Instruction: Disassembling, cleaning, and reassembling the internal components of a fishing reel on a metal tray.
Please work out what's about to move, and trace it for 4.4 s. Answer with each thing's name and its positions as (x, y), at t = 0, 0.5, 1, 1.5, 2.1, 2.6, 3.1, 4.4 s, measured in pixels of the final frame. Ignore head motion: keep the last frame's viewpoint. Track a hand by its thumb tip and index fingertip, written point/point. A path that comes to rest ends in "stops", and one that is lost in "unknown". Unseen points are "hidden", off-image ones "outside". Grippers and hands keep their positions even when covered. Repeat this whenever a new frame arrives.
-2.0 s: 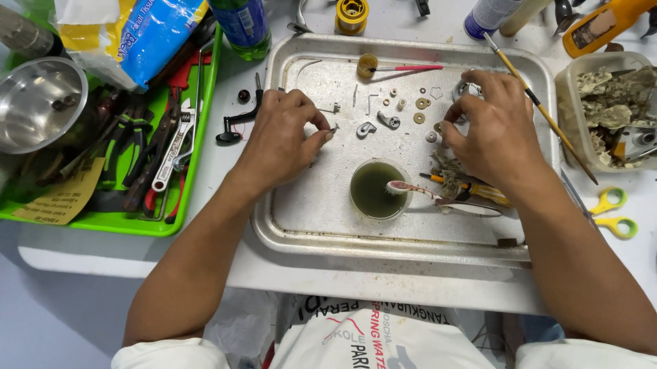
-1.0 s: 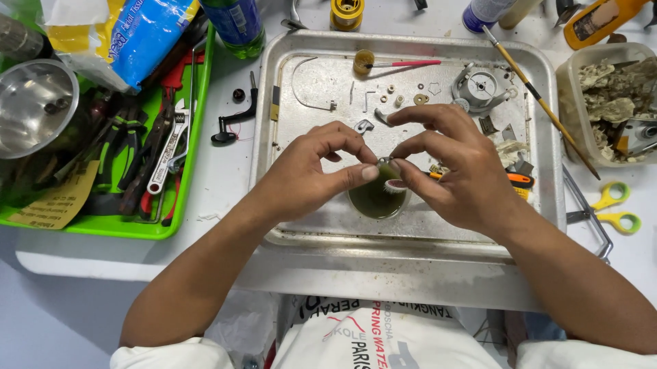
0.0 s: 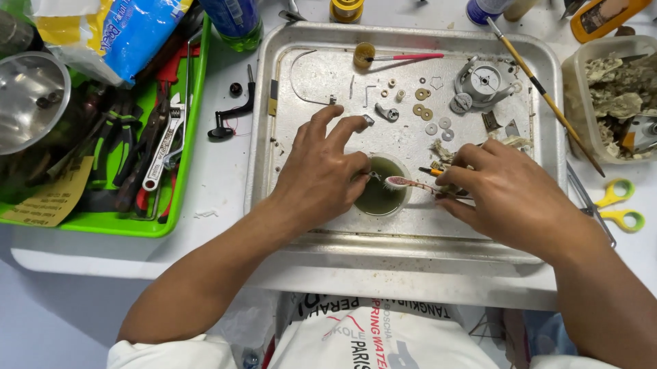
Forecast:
white and red toothbrush: (439, 192) (441, 183) (436, 159) (422, 151) (424, 150) (425, 151) (426, 157) (420, 147)
left hand: (367, 176)/(360, 173) (365, 183)/(358, 178) (364, 178)/(354, 178) (375, 182)/(356, 182) (377, 175)/(356, 177) (376, 180)/(369, 175) (374, 176)/(376, 171) (377, 171)/(384, 171)
right hand: (439, 203)/(442, 185) (440, 192)/(453, 185) (440, 166)/(429, 156) (430, 177)/(405, 152) (436, 171)/(409, 146) (430, 171)/(411, 150) (428, 175)/(408, 157) (439, 168)/(406, 153)

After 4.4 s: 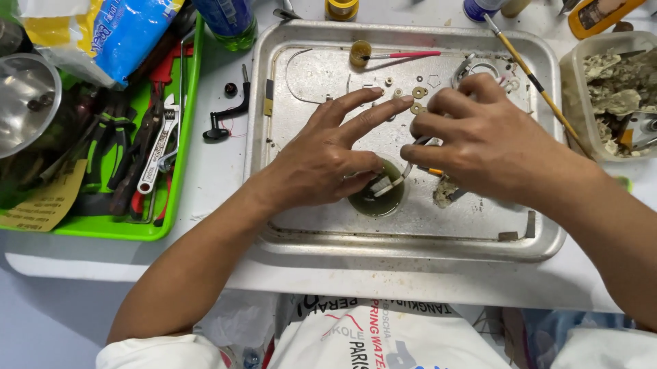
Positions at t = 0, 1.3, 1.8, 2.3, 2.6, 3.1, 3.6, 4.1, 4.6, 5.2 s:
white and red toothbrush: (421, 148) (414, 149) (413, 146) (414, 147) (421, 143) (444, 153) (446, 155) (428, 153) (426, 146) (424, 144)
left hand: (377, 171)/(384, 171) (376, 176)/(366, 173) (374, 174)/(365, 171) (376, 176)/(379, 173) (378, 177)/(372, 175) (373, 175)/(377, 169) (370, 178)/(378, 172) (372, 179)/(375, 174) (380, 173)/(380, 176) (381, 165)/(369, 170)
right hand: (440, 167)/(407, 152) (432, 160)/(403, 152) (425, 168)/(401, 150) (420, 159)/(404, 150) (429, 156)/(406, 143) (445, 151)/(433, 150) (445, 161)/(440, 153) (450, 140)/(424, 149) (413, 138)/(417, 152) (417, 141)/(419, 153)

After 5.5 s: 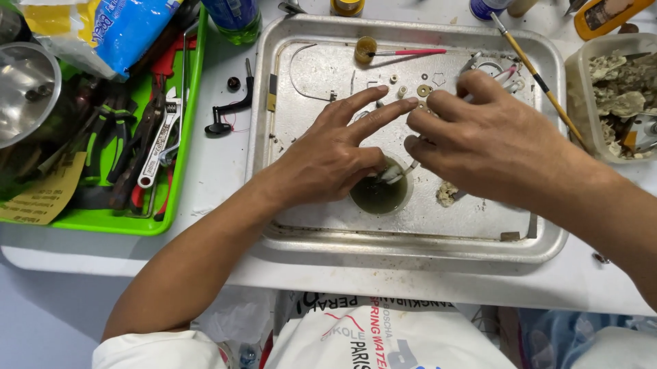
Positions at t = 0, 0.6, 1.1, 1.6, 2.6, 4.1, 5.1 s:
white and red toothbrush: (435, 139) (432, 135) (432, 141) (442, 162) (437, 144) (431, 190) (428, 194)
tiny metal reel part: hidden hidden (380, 167) (387, 173) (398, 174) hidden hidden
left hand: (380, 163)/(363, 170) (380, 159)/(367, 167) (380, 156)/(371, 160) (381, 170)/(380, 166) (402, 175)/(387, 170) (375, 181)/(369, 181) (371, 167)/(360, 188)
right hand: (438, 142)/(423, 142) (426, 123)/(426, 136) (427, 139)/(417, 149) (444, 179)/(434, 165) (405, 173)/(408, 179) (430, 213)/(425, 179) (435, 215)/(419, 178)

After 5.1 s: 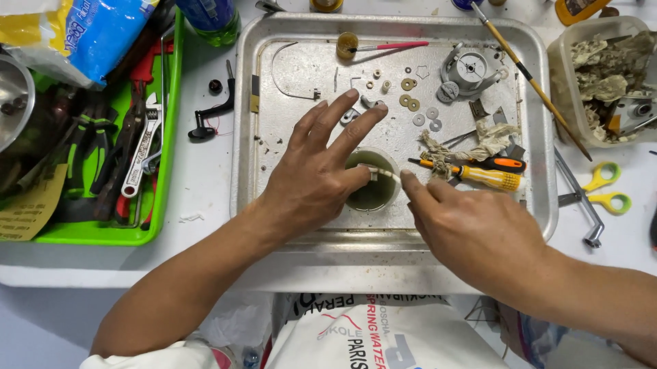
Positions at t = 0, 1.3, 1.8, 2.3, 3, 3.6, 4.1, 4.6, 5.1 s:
white and red toothbrush: (417, 188) (414, 177) (425, 174) (424, 164) (411, 154) (405, 155) (415, 149) (415, 148) (411, 154)
left hand: (359, 163)/(349, 184) (382, 171)/(372, 181) (379, 166)/(363, 183) (361, 166)/(351, 183) (356, 176)/(362, 174) stops
right hand: (424, 208)/(407, 172) (420, 191)/(409, 169) (434, 193)/(418, 162) (425, 187)/(420, 150) (432, 140)/(416, 149) (417, 150)/(409, 155) (432, 152)/(408, 142) (431, 143)/(413, 144) (425, 153)/(410, 152)

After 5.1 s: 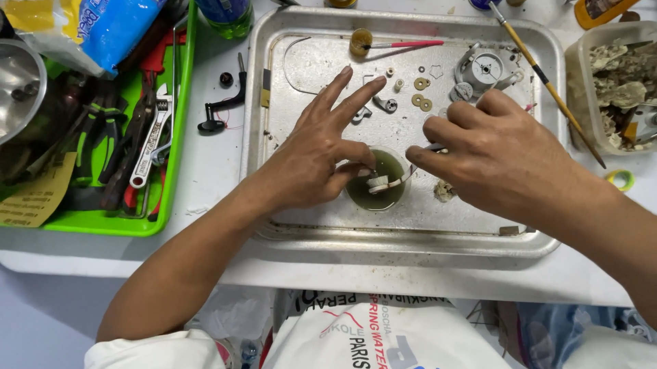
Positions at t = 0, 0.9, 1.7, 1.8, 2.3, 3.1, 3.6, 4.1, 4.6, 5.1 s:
white and red toothbrush: (423, 156) (426, 155) (429, 156) (432, 152) (453, 167) (438, 170) (433, 171) (446, 171) (430, 151) (426, 148)
tiny metal reel part: (373, 172) (375, 171) (374, 173) (375, 172) (376, 165) (377, 170) (377, 169) (378, 167) (392, 170) (393, 173)
left hand: (364, 174)/(369, 174) (368, 172)/(373, 171) (363, 174)/(373, 175) (367, 173)/(372, 175) (372, 162)/(372, 163) (376, 169)/(366, 169) (372, 171)/(367, 174) (370, 159)/(367, 161) (382, 171)/(377, 170) (386, 185)/(390, 166)
right hand: (437, 155)/(422, 154) (445, 160)/(423, 152) (445, 158)/(423, 153) (454, 157)/(423, 145) (468, 170)/(451, 157) (443, 176)/(437, 164) (440, 168)/(428, 159) (464, 169)/(448, 164) (408, 179)/(401, 176) (398, 180)/(399, 186)

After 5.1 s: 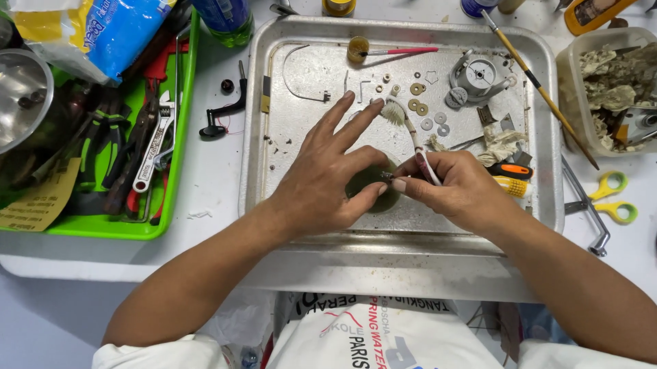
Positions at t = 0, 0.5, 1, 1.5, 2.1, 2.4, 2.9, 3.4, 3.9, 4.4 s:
white and red toothbrush: (420, 152) (444, 151) (432, 171) (424, 166) (425, 156) (419, 163) (418, 166) (432, 139) (434, 130) (434, 153)
tiny metal reel part: (388, 176) (370, 167) hidden hidden (374, 167) (373, 169) (372, 172) (390, 177) (391, 165) (378, 169)
left hand: (381, 188)/(385, 170) (365, 169)/(359, 166) (348, 161)/(338, 174) (366, 166)/(346, 185) (378, 167)/(345, 179) (368, 172)/(345, 185) (366, 162)/(341, 179) (386, 166)/(381, 168) (383, 179)/(380, 155) (374, 168)/(366, 171)
right hand: (393, 183)/(394, 189) (441, 169)/(442, 143) (435, 178)/(439, 166) (425, 170)/(424, 160) (427, 162)/(425, 148) (419, 169)/(416, 156) (419, 174)/(411, 160) (413, 163)/(405, 169) (397, 165)/(398, 169) (422, 177)/(420, 170)

